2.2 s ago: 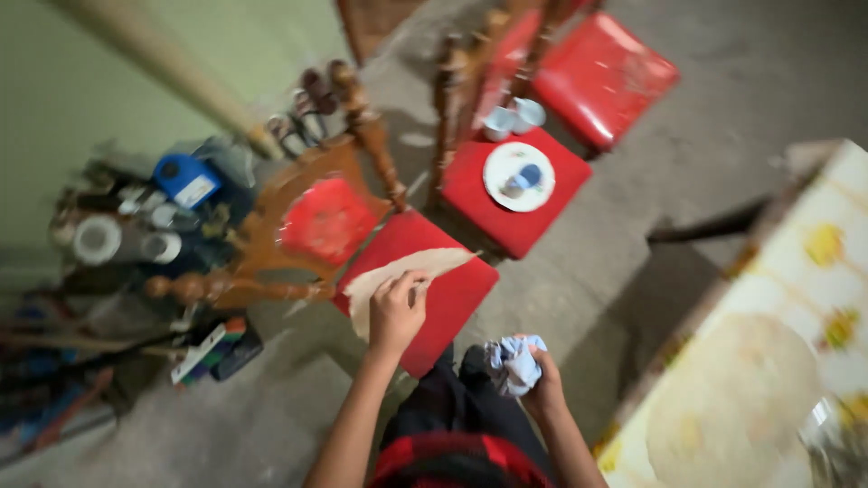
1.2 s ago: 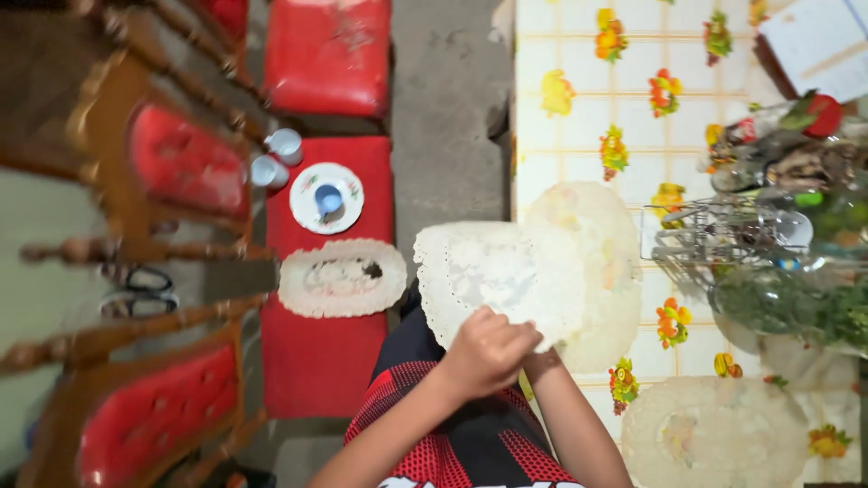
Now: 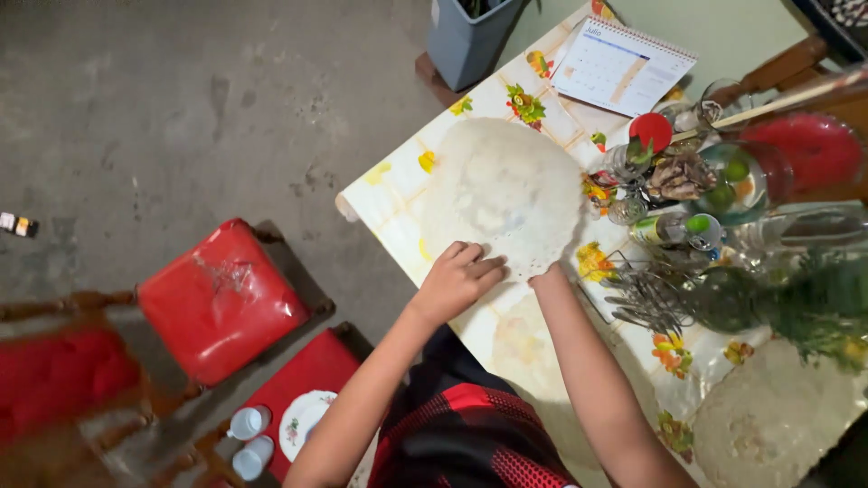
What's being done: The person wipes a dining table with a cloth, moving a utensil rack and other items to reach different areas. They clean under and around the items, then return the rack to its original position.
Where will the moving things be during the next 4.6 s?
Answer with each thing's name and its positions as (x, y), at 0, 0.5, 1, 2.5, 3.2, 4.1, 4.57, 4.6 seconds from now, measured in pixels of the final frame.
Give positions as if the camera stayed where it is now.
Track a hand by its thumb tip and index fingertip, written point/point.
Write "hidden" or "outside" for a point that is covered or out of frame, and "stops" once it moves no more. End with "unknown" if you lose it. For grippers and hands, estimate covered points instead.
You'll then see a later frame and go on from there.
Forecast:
cream oval lace placemat: (502, 197) (490, 160) (534, 301) stops
light blue cloth: hidden (489, 278) (488, 289) (464, 256) (459, 349) (502, 308) (554, 272) (550, 276)
left hand: (491, 282)/(502, 271) (454, 223)/(458, 222) (441, 201)/(464, 191) (462, 251)/(478, 254) (503, 274)/(530, 284) (562, 212)/(572, 230) (559, 213)/(566, 235) (560, 214)/(566, 235)
right hand: (517, 230)/(492, 230) (509, 260)/(485, 260) (514, 295)/(503, 286) (458, 272)/(469, 269) (465, 356)/(462, 350) (499, 288)/(507, 313) (549, 258)/(561, 263) (545, 262)/(558, 265)

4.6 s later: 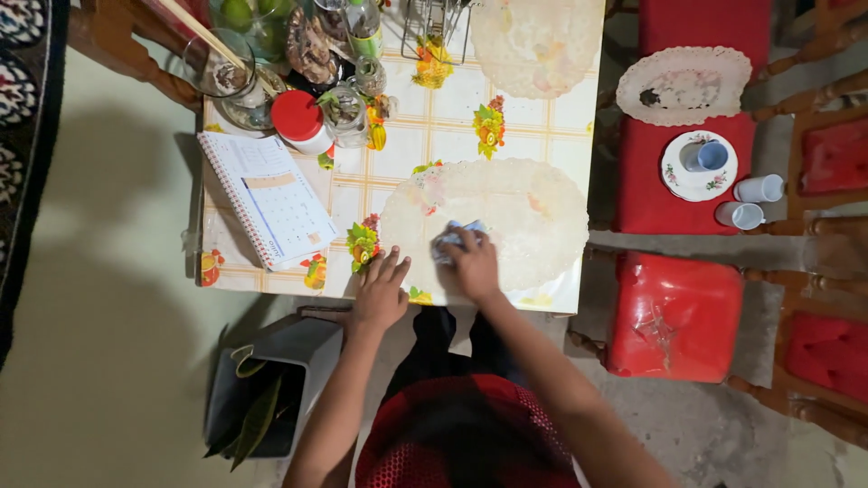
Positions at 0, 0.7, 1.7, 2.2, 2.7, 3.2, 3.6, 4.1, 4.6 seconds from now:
light blue cloth: (457, 240) (419, 211) (417, 184) (578, 196) (547, 241) (534, 286) (522, 232) (486, 262) (482, 225)
left hand: (400, 290)/(407, 259) (397, 284)/(403, 260) (404, 287)/(410, 252) (412, 285)/(421, 247) (532, 282)/(517, 227) (521, 283)/(515, 269) (504, 291)/(510, 279) (463, 258)/(457, 239) (410, 258)/(400, 236)
right hand: (451, 261)/(441, 247) (413, 240)/(402, 223) (405, 213)/(394, 198) (562, 208)/(558, 190) (572, 250)/(571, 243) (594, 256)/(597, 252) (586, 277)/(587, 263) (552, 240)/(563, 237) (469, 256)/(472, 227)

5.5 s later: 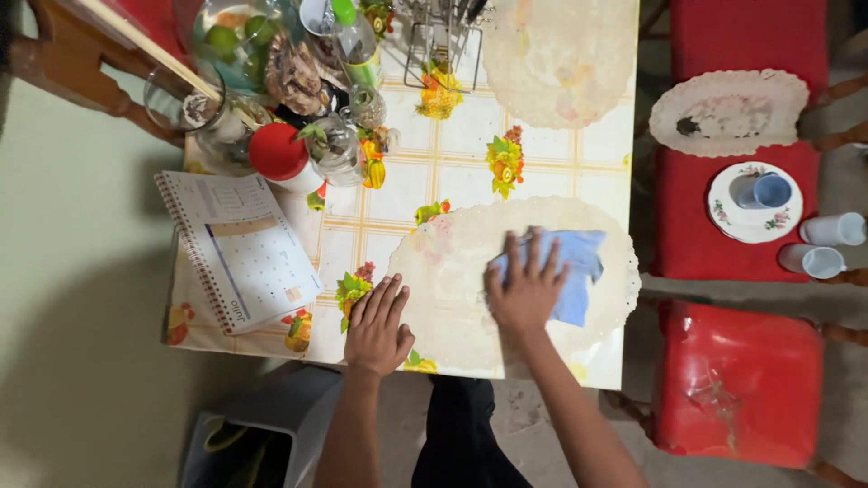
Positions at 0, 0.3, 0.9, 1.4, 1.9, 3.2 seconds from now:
cream oval lace placemat: (510, 282) (510, 282) (510, 282) (510, 282) (488, 327) (478, 388)
light blue cloth: (553, 271) (476, 261) (479, 244) (577, 248) (571, 340) (490, 212)
left hand: (404, 325)/(403, 287) (401, 330)/(402, 290) (395, 321)/(394, 283) (395, 321)/(391, 285) (392, 334)/(389, 302) (439, 375)/(447, 334)
right hand: (493, 266)/(513, 233) (431, 286)/(433, 246) (428, 272)/(437, 232) (531, 244)/(554, 212) (518, 323)/(552, 298) (447, 232)/(458, 195)

